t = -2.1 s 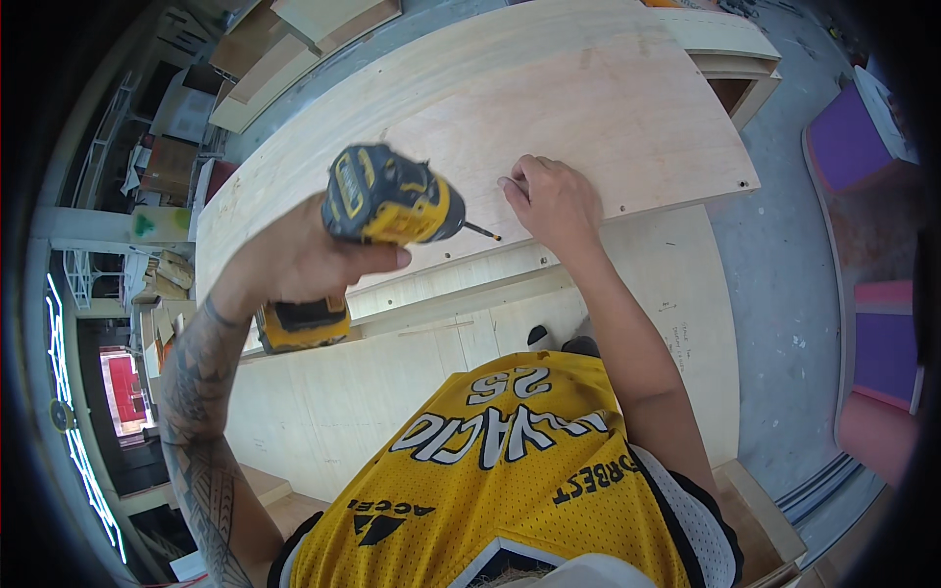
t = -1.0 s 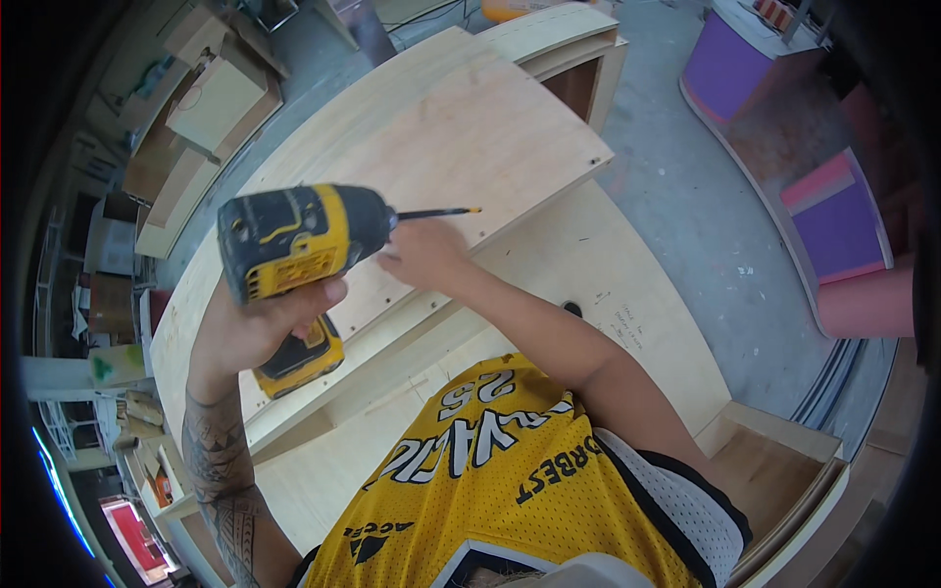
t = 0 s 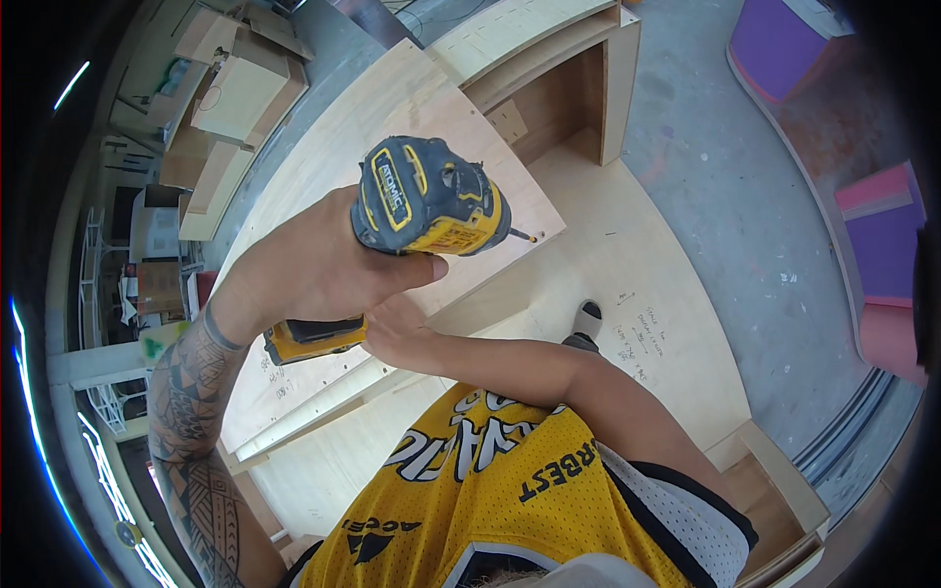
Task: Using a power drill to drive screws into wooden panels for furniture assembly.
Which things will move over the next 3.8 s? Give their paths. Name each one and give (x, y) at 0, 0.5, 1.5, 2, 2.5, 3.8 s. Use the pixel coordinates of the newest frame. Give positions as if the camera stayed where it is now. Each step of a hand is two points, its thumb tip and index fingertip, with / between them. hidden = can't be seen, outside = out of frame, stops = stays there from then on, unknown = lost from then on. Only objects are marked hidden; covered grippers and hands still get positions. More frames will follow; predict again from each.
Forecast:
yellow and black cordless drill: (422, 209) (415, 224) (392, 389) (455, 336) (444, 303) (324, 64)
short black screw: hidden hidden (573, 289) (619, 179) (550, 111) (387, 73)
long black screw: hidden hidden (587, 308) (647, 188) (584, 130) hidden
left hand: (435, 271)/(434, 230) (442, 276)/(439, 238) (420, 407)/(414, 386) (497, 343)/(483, 327) (500, 294)/(475, 273) (357, 60)/(349, 75)
right hand: (363, 326)/(371, 320) (357, 322)/(346, 310) (593, 288)/(590, 273) (631, 182)/(632, 176) (559, 100)/(558, 101) (392, 70)/(384, 73)

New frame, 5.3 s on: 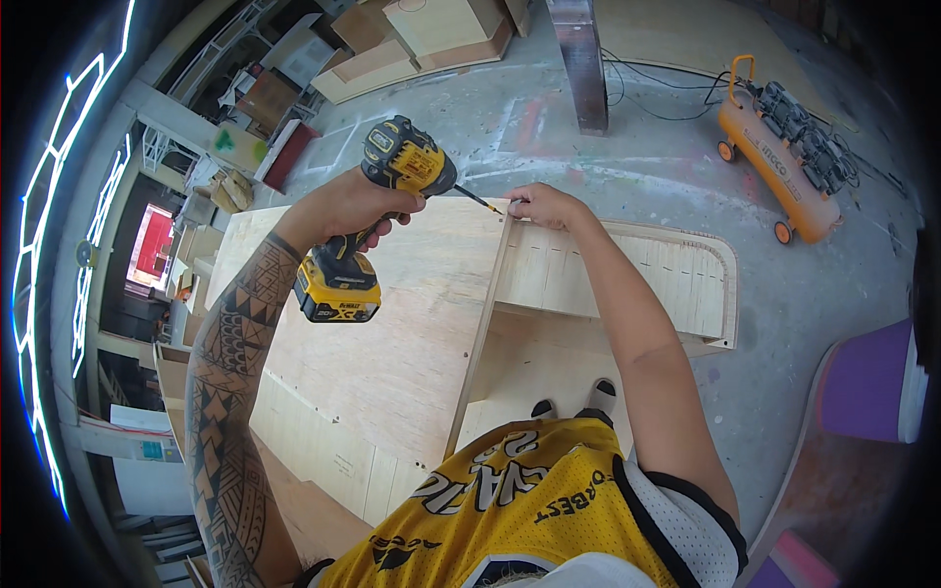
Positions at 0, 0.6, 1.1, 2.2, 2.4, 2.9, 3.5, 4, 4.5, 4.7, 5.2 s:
yellow and black cordless drill: (400, 168) (410, 165) (415, 167) (412, 172) (398, 195) (321, 364) (272, 468) (302, 542) (355, 553) (349, 544) (335, 508)
short black screw: (503, 215) (500, 224) (499, 228) (481, 213) (481, 213) hidden hidden hidden hidden hidden hidden
long black screw: hidden hidden hidden hidden (568, 180) (509, 299) (497, 251) (435, 340) (334, 368) (305, 363) (250, 333)
left hand: (420, 202)/(408, 210) (423, 201)/(408, 209) (429, 205)/(406, 216) (428, 207)/(406, 220) (414, 230)/(395, 242) (348, 389)/(344, 374) (303, 469)/(302, 449) (321, 540)/(312, 530) (362, 552)/(363, 551) (354, 541)/(357, 541) (340, 506)/(345, 514)
right hand: (507, 207)/(498, 200) (509, 213)/(502, 213) (524, 217)/(502, 211) (597, 232)/(589, 223) (577, 197)/(573, 188) (497, 296)/(496, 289) (499, 258)/(493, 251) (431, 348)/(435, 335) (336, 374)/(334, 364) (305, 362)/(303, 357) (252, 331)/(250, 328)

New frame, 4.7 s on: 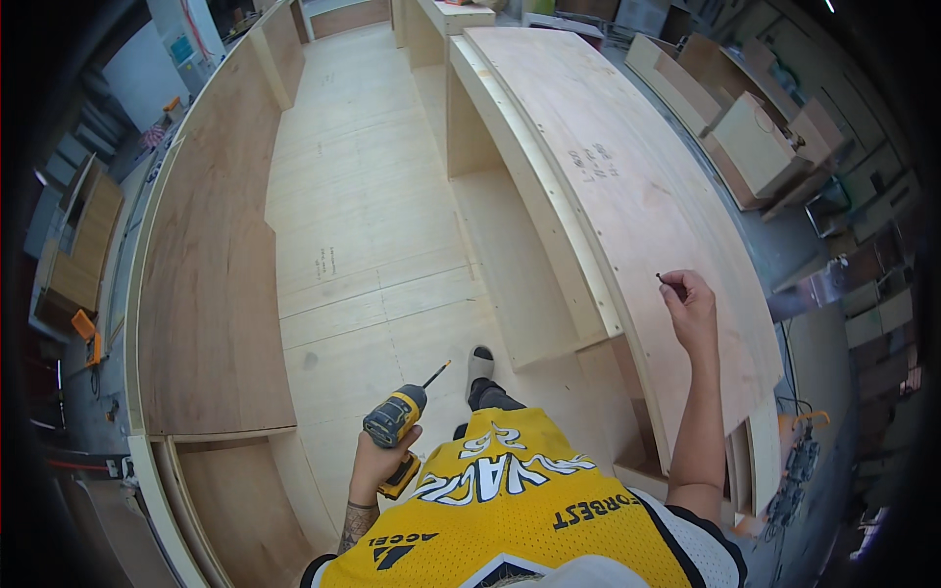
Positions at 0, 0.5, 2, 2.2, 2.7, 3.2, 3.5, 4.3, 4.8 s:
yellow and black cordless drill: (394, 417) (357, 331) (321, 171) (322, 165) (342, 118) (353, 106) (371, 113) stops
long black screw: (662, 279) (575, 144) outside outside hidden hidden hidden hidden hidden
left hand: (417, 425)/(408, 422) (373, 340)/(361, 348) (333, 172)/(327, 181) (338, 162)/(331, 170) (347, 122)/(340, 127) (360, 112)/(355, 114) (369, 119)/(364, 119) stops
right hand: (669, 283)/(668, 275) (585, 149)/(582, 143) outside outside outside outside (467, 8)/(474, 9) (469, 10)/(469, 9) outside

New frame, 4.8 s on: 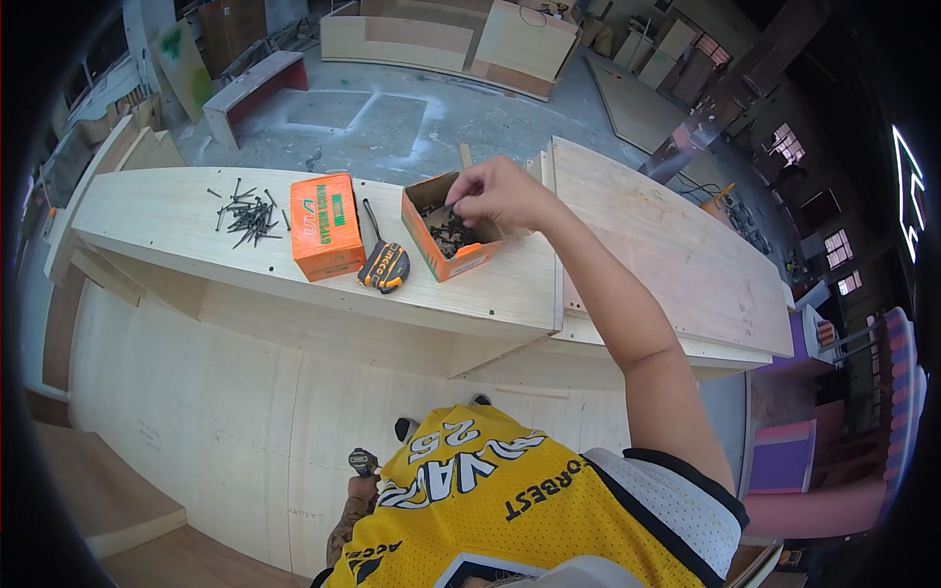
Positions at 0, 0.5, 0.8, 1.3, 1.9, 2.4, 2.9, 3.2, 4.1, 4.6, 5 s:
yellow and black cordless drill: (362, 463) (355, 466) (361, 467) (356, 463) (265, 531) (302, 243) (561, 62) (573, 86) stops
small bunch of black screws: (454, 210) (461, 178) (482, 179) (588, 206) (588, 182) (582, 171) (556, 140) (551, 147) (550, 150) hidden hidden
left hand: (380, 471)/(378, 480) (373, 474)/(371, 481) (380, 475)/(378, 477) (378, 468)/(376, 476) (280, 495)/(272, 488) (365, 236)/(318, 181) (572, 92)/(548, 84) (577, 106)/(550, 106) (578, 111)/(557, 110) stops
right hand: (461, 207)/(456, 199) (481, 169)/(463, 158) (486, 165)/(476, 152) (596, 185)/(587, 179) (591, 163)/(581, 162) (587, 151)/(579, 150) (556, 136)/(555, 137) (550, 143)/(546, 143) (546, 147)/(544, 146) (553, 147)/(548, 135) (571, 143)/(566, 141)

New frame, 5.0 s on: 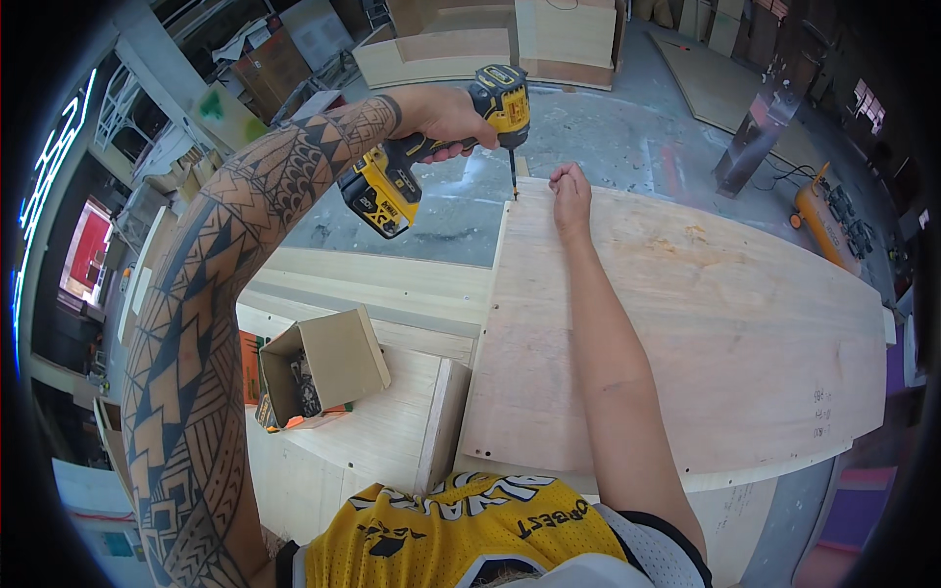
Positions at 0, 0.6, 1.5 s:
yellow and black cordless drill: (494, 109) (498, 115) (448, 141)
left hand: (495, 144)/(468, 149) (497, 149)/(469, 154) (441, 188)/(417, 182)
right hand: (561, 173)/(551, 171) (568, 168)/(559, 159) (522, 264)/(525, 259)

